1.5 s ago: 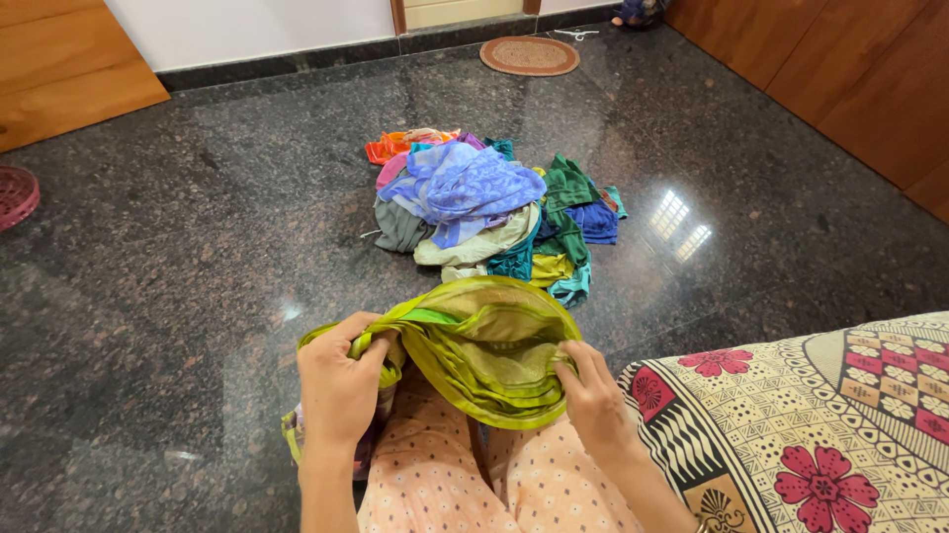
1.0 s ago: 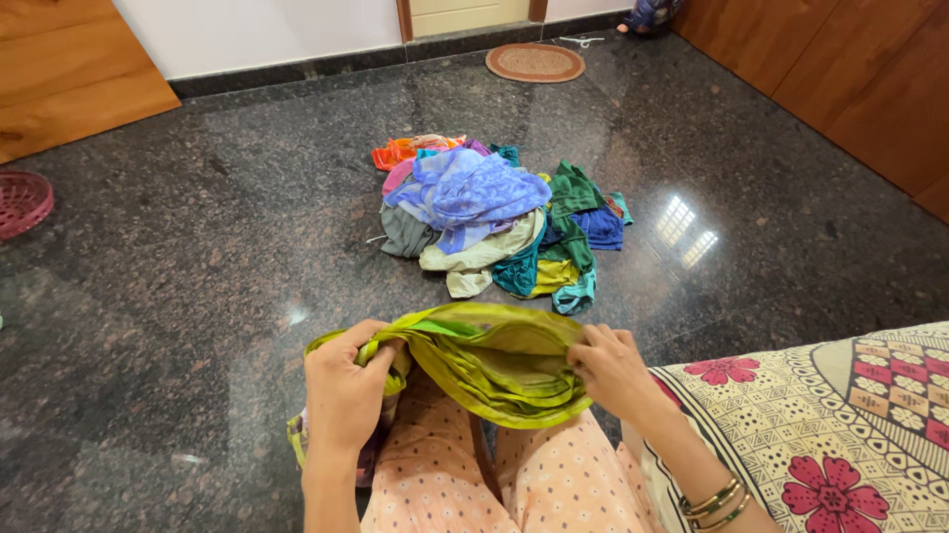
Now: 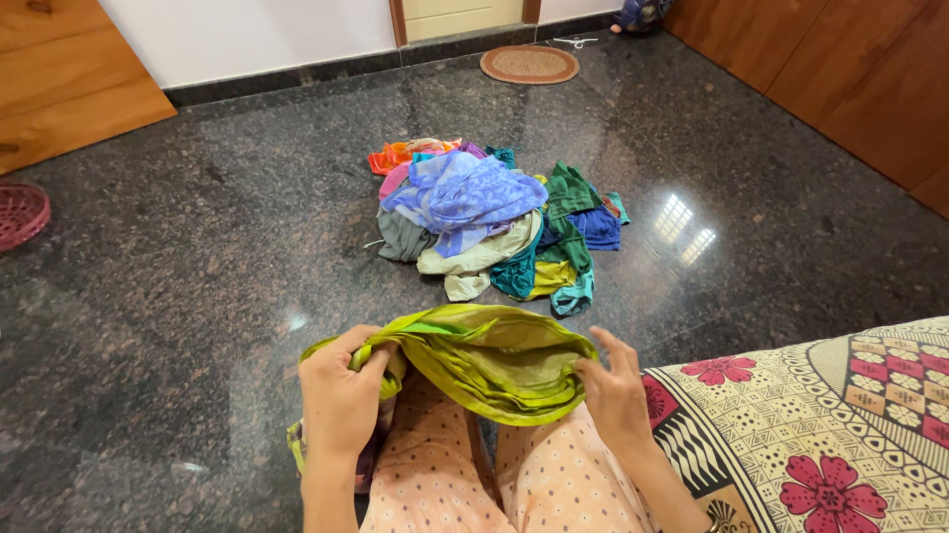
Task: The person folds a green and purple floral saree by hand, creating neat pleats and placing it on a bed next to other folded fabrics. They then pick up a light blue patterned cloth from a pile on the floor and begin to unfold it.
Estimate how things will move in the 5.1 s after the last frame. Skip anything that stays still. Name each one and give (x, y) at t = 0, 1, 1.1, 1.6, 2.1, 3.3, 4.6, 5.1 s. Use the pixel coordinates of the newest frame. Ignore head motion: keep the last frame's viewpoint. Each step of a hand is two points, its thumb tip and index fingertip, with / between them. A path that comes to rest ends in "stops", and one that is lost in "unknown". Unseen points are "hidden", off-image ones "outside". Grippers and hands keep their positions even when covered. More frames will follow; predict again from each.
purple floral saree with green border: (460, 366) (462, 341) (465, 335) (456, 331) (450, 342) (467, 410) (413, 307) (438, 320)
left hand: (385, 345)/(387, 336) (382, 326)/(384, 317) (370, 321)/(372, 308) (379, 310)/(380, 301) (376, 318)/(377, 312) (333, 426)/(338, 415) (209, 218)/(218, 203) (315, 221)/(321, 206)
right hand: (582, 374)/(578, 363) (603, 345)/(604, 336) (616, 335)/(617, 325) (575, 359)/(583, 340) (567, 370)/(560, 356) (629, 380)/(630, 376) (696, 211)/(680, 196) (657, 228)/(644, 218)

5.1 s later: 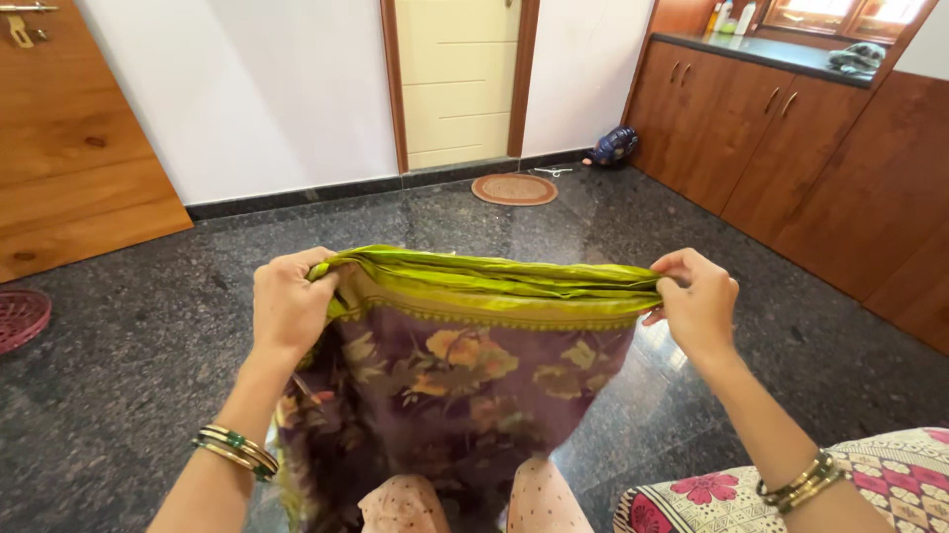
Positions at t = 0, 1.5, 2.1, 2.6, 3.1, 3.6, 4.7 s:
purple floral saree with green border: (452, 370) (401, 383) (416, 417) (464, 428) (451, 460) (435, 490) (450, 481)
left hand: (335, 270)/(342, 255) (227, 269)/(228, 251) (266, 290)/(272, 288) (329, 277)/(323, 303) (472, 394)/(471, 388) (496, 436)/(497, 436) (361, 422)/(372, 409)
right hand: (668, 284)/(654, 273) (702, 273)/(694, 239) (678, 347)/(662, 315) (595, 360)/(604, 355) (500, 432)/(509, 422) (496, 461)/(511, 435) (556, 472)/(541, 454)

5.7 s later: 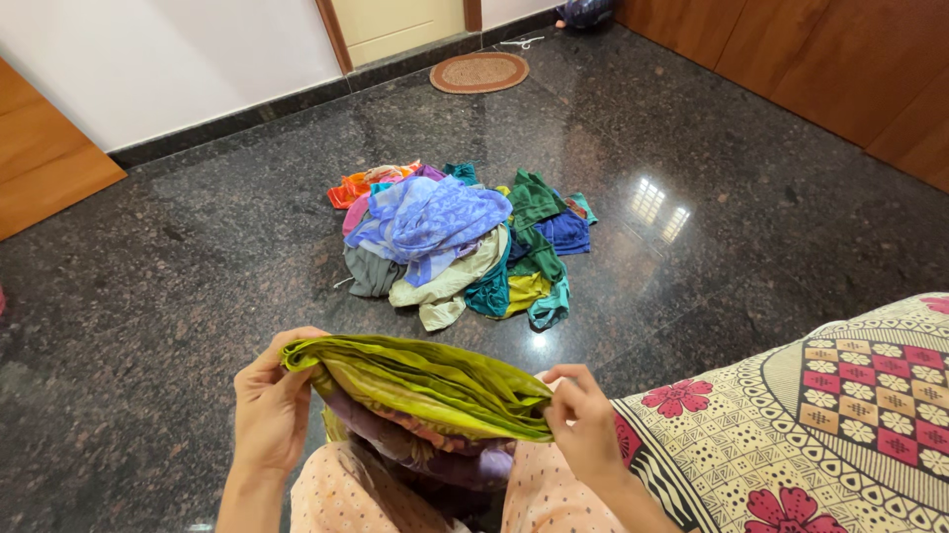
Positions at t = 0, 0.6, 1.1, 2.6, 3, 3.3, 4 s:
purple floral saree with green border: (423, 407) (426, 407) (429, 414) (470, 433) stops
left hand: (317, 355)/(320, 337) (321, 363)/(325, 343) (331, 376)/(334, 355) (403, 404)/(408, 382) (406, 401)/(408, 377) (402, 400)/(405, 376) (394, 406)/(398, 384)
right hand: (549, 409)/(558, 406) (540, 405)/(527, 385) (548, 412)/(526, 401) (577, 430)/(575, 419) (555, 430)/(569, 413) (568, 428)/(568, 416) (578, 441)/(559, 417)

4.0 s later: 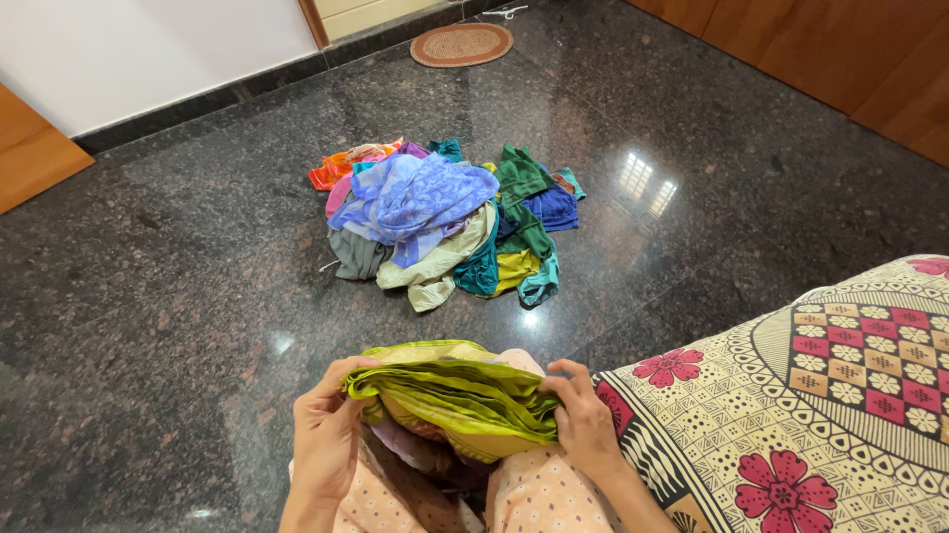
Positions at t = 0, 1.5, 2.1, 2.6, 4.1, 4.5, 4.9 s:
purple floral saree with green border: (448, 407) (442, 407) (444, 427) (450, 421) (498, 423) (445, 415) (428, 462)
left hand: (371, 387)/(374, 365) (345, 413)/(345, 391) (354, 433)/(353, 408) (357, 453)/(358, 416) (208, 328)/(193, 282) (247, 342)/(245, 301) (190, 380)/(195, 333)
right hand: (561, 407)/(543, 385) (560, 351)/(566, 345) (555, 377)/(543, 366) (568, 359)/(562, 349) (810, 167)/(812, 147) (645, 228)/(609, 221) (611, 288)/(585, 256)

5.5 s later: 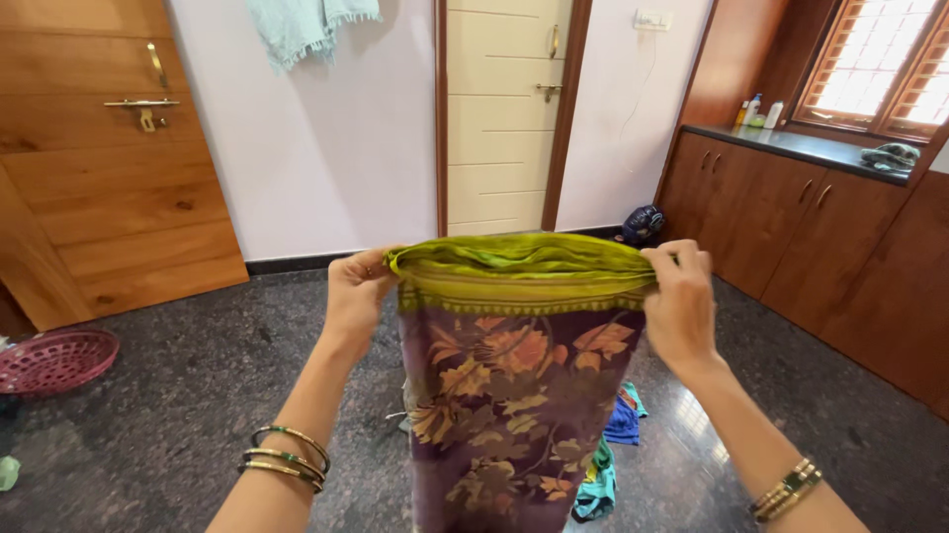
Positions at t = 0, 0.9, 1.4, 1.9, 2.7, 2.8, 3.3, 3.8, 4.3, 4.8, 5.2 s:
purple floral saree with green border: (512, 382) (525, 378) (531, 377) (536, 355) (490, 339) (485, 363) (494, 377) (471, 359) (436, 401) (365, 337) outside
left hand: (403, 276)/(412, 250) (442, 399)/(473, 394) (441, 333)/(453, 330) (441, 391)/(463, 384) (431, 261)/(452, 273) (435, 280)/(449, 294) (377, 322)/(417, 345) (395, 280)/(397, 281) (335, 312)/(316, 313) (216, 350)/(204, 347) outside
right hand: (662, 288)/(647, 259) (640, 416)/(618, 418) (637, 314)/(628, 313) (622, 247)/(613, 249) (607, 300)/(605, 303) (605, 303)/(589, 311) (599, 295)/(587, 308) (573, 284)/(566, 292) (518, 301)/(506, 307) (426, 359)/(421, 358) outside

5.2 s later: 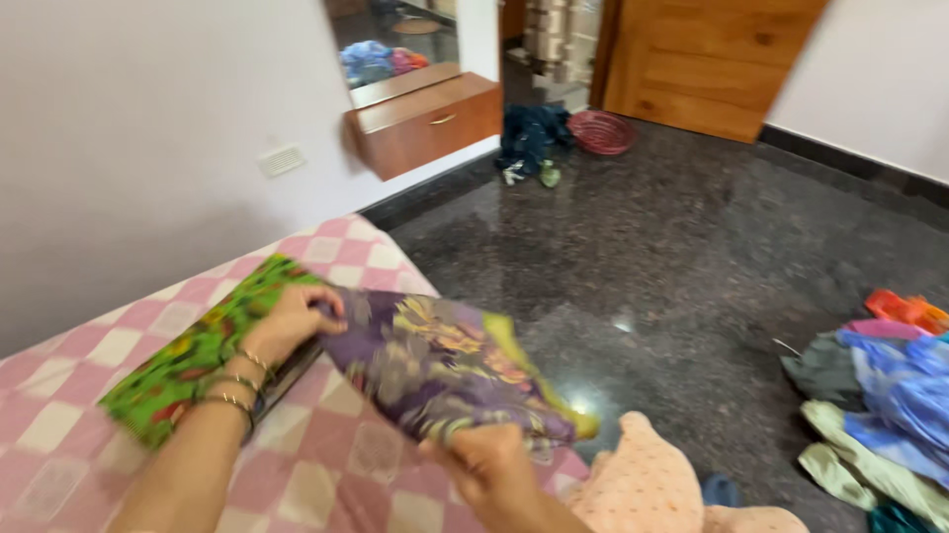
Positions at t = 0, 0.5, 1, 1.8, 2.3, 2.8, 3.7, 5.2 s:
purple floral saree with green border: (437, 367) (312, 520) (318, 509) (329, 413) (308, 432) (300, 455) (304, 472) (310, 482)
left hand: (344, 332)/(341, 317) outside (337, 451)/(333, 425) (412, 391)/(389, 357) (390, 377)/(337, 331) (364, 406)/(375, 387) (383, 390)/(392, 396) (377, 388)/(389, 396)
right hand: (440, 463)/(446, 464) outside (444, 425)/(424, 403) (425, 368)/(421, 329) (426, 385)/(408, 376) (421, 337)/(418, 331) (416, 351)/(408, 331) (391, 357)/(410, 359)

